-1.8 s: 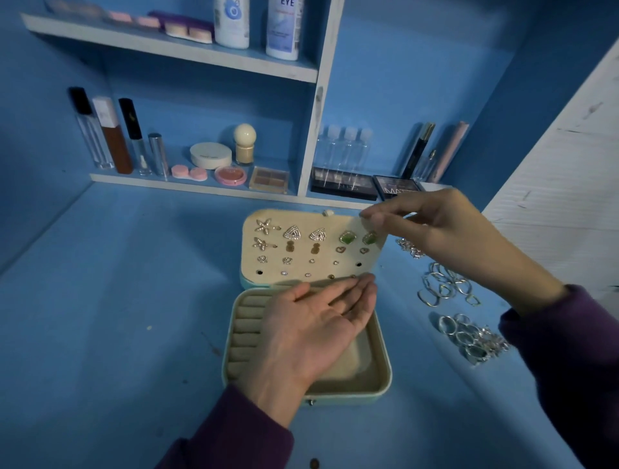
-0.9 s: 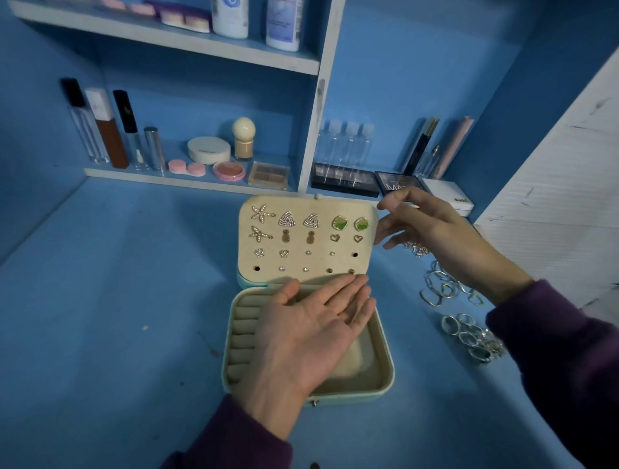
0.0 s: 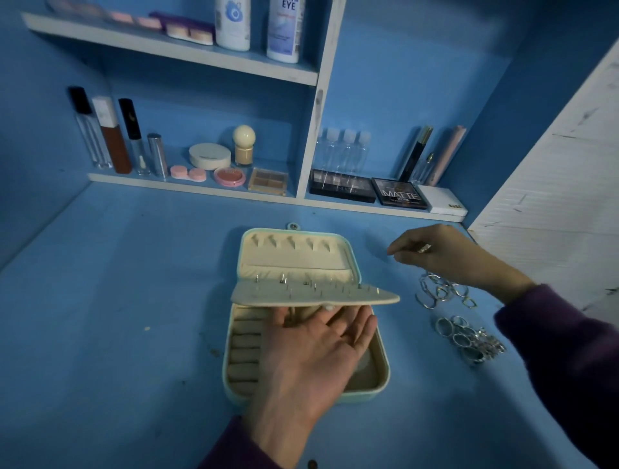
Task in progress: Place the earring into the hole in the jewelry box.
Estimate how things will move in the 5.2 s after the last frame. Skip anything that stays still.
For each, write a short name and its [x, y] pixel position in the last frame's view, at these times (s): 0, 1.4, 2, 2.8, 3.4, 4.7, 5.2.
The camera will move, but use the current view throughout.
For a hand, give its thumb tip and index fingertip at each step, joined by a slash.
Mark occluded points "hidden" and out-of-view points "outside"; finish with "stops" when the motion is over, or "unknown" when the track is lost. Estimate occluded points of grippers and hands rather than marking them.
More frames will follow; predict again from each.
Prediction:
cream earring panel with studs: [311, 292] [312, 298] [314, 296] [313, 301] [313, 296] [308, 251] [302, 252]
left hand: [303, 290]/[358, 290] [298, 290]/[351, 284] [287, 288]/[354, 285] [295, 289]/[349, 280] [295, 287]/[353, 283] [290, 283]/[360, 288] [252, 227]/[273, 219]
right hand: [395, 258]/[388, 258] [364, 262]/[362, 263] [356, 277]/[351, 281] [353, 283]/[348, 286] [353, 282]/[347, 286] [369, 264]/[369, 263] [354, 256]/[350, 251]

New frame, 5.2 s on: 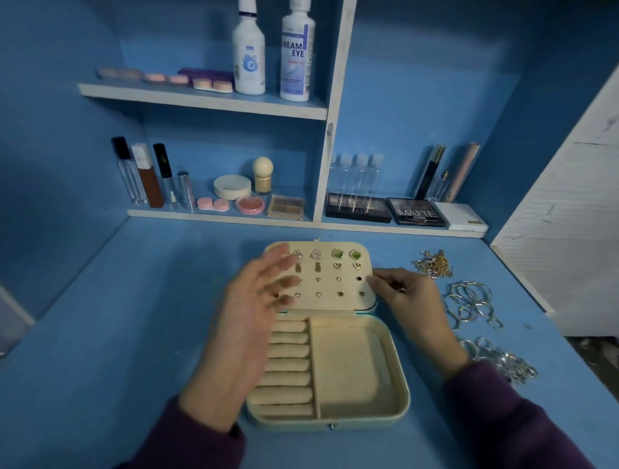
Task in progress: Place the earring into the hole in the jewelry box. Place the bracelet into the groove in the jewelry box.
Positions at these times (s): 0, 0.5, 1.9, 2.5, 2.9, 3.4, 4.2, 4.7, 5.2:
large metal hoop: hidden hidden [449, 294] [332, 345] stops
large gold hoop: hidden hidden hidden hidden hidden hidden [478, 283] [423, 284] [377, 292]
left hand: [269, 257]/[289, 248] [260, 272]/[263, 253] [261, 272]/[264, 253] [315, 309]/[318, 303] [354, 366]/[348, 345] [343, 378]/[347, 360] [342, 384]/[349, 361] [359, 345]/[351, 327] [367, 324]/[366, 315]
right hand: [370, 278]/[366, 273] [368, 284]/[365, 278] [461, 284]/[461, 291] [339, 331]/[341, 328] [398, 310]/[394, 309] [488, 286]/[484, 284] [484, 275]/[488, 276] [434, 279]/[438, 280] [391, 287]/[396, 291]

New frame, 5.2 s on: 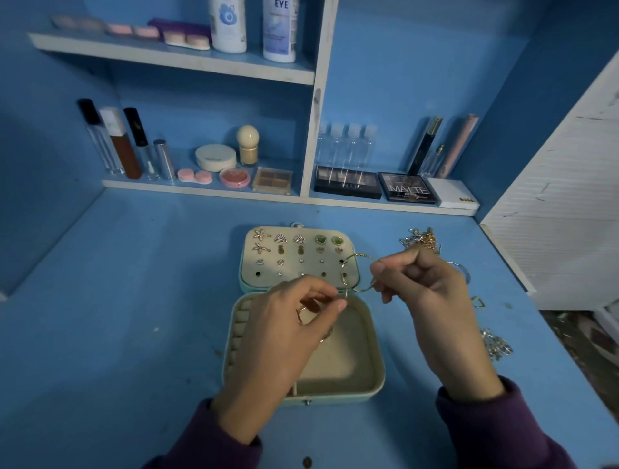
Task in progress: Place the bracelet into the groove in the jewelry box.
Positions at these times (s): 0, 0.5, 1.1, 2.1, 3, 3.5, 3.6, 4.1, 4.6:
large gold hoop: [358, 273] [347, 284] [352, 289] [311, 364] stops
small metal hoop: [343, 294] [337, 307] [333, 310] [298, 297] [348, 318] stops
large gold hoop: hidden [436, 276] [436, 276] [436, 276] [436, 276] [436, 276] [436, 276] [438, 275] [423, 267]
left hand: [347, 305]/[345, 297] [330, 308]/[337, 302] [323, 305]/[329, 302] [295, 296]/[299, 295] [356, 302]/[356, 293] [357, 314]/[357, 308] [359, 312]/[360, 304] [356, 319]/[360, 306] [292, 310]/[317, 309]
right hand: [372, 268]/[377, 273] [361, 282]/[367, 288] [368, 284]/[379, 295] [321, 351]/[325, 348] [394, 291]/[395, 296] [443, 265]/[440, 270] [466, 255]/[462, 255] [444, 271]/[453, 277] [430, 261]/[431, 269]

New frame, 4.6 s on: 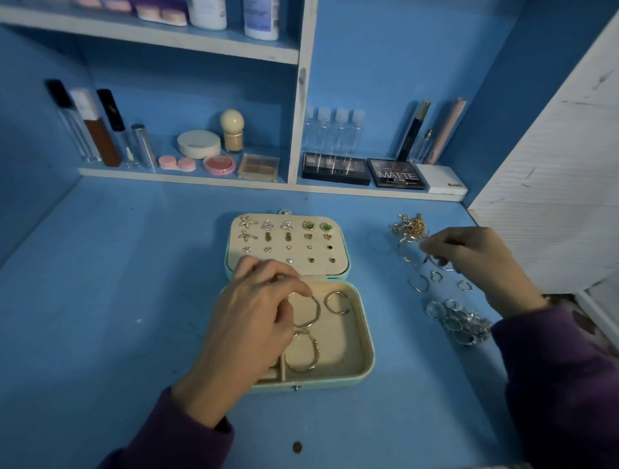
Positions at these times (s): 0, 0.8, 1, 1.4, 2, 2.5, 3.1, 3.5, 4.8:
large gold hoop: [411, 251] [300, 352] stops
large silver hoop: [441, 259] [441, 259] [441, 259] [441, 259] [441, 259] [438, 258] [313, 308] [299, 308] [304, 310]
left hand: [280, 297]/[305, 295] [267, 286]/[296, 285] [267, 286]/[296, 286] [264, 285]/[295, 286] [268, 291]/[295, 289] [267, 290]/[296, 288] [258, 288]/[289, 271] [260, 286]/[289, 272] [322, 307]/[323, 278]
right hand: [419, 245]/[419, 253] [315, 334]/[316, 340] [306, 341]/[320, 342] [335, 284]/[339, 289] [452, 242]/[451, 237] [447, 251]/[448, 256] [323, 287]/[324, 288] [311, 287]/[317, 284] [427, 267]/[424, 263]

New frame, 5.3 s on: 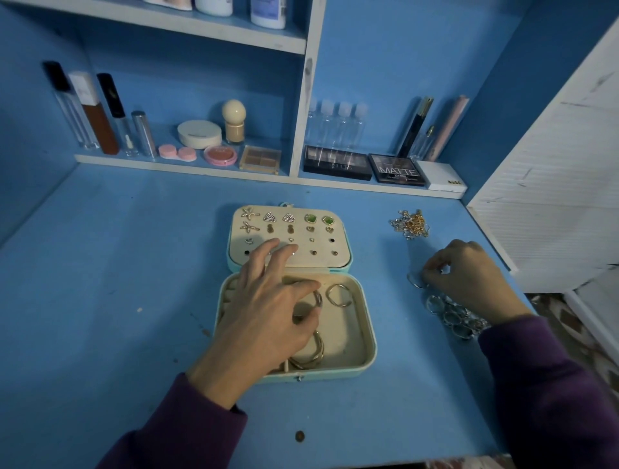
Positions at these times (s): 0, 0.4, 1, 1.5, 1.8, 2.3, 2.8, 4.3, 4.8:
small metal hoop: [417, 279] [368, 276] [340, 294] stops
left hand: [326, 297]/[326, 267] [296, 289]/[315, 276] [302, 305]/[328, 302] [314, 300]/[340, 297] [297, 297]/[321, 288] [296, 298]/[318, 288] [295, 298]/[319, 287] [442, 266]/[425, 256] [437, 274]/[427, 261]
right hand: [425, 272]/[424, 273] [375, 268]/[375, 269] [354, 284]/[359, 284] [369, 266]/[369, 268] [425, 242]/[422, 244] [465, 268]/[453, 261] [465, 278]/[453, 265] [459, 271]/[456, 253] [457, 270]/[458, 252]

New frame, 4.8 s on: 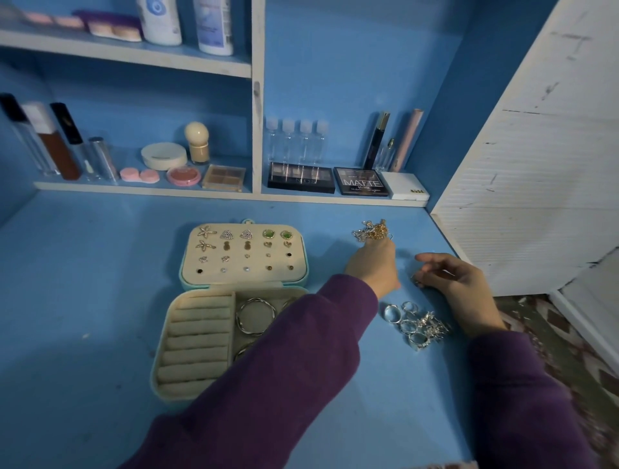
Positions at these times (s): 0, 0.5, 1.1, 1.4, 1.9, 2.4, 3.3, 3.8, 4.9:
mint green jewelry box: [239, 308] [239, 308] [239, 308] [239, 308] [239, 308] [239, 308] [239, 308] [245, 308] [271, 293]
cream earring panel with studs: [245, 253] [245, 253] [245, 253] [245, 253] [245, 253] [245, 253] [245, 253] [245, 253] [265, 244]
small square gold earring: [418, 281] [334, 289] [202, 365] [209, 371] [206, 375] [210, 377] [215, 376] [238, 362] [238, 362]
small square gold earring: hidden [266, 286] [194, 358] [196, 364] [199, 366] [203, 372] [203, 379] [206, 365] [206, 365]
left hand: [397, 282]/[387, 270] [262, 298]/[265, 290] [178, 370]/[191, 357] [182, 370]/[194, 365] [175, 370]/[197, 362] [192, 369]/[201, 340] [189, 358]/[195, 359] [167, 325]/[177, 289] [207, 232]/[204, 217]
right hand: [416, 278]/[416, 259] [335, 290]/[331, 270] [207, 364]/[184, 334] [209, 371]/[178, 350] [202, 378]/[177, 332] [199, 378]/[179, 331] [198, 376]/[178, 328] [303, 307]/[302, 283] [317, 240]/[318, 232]

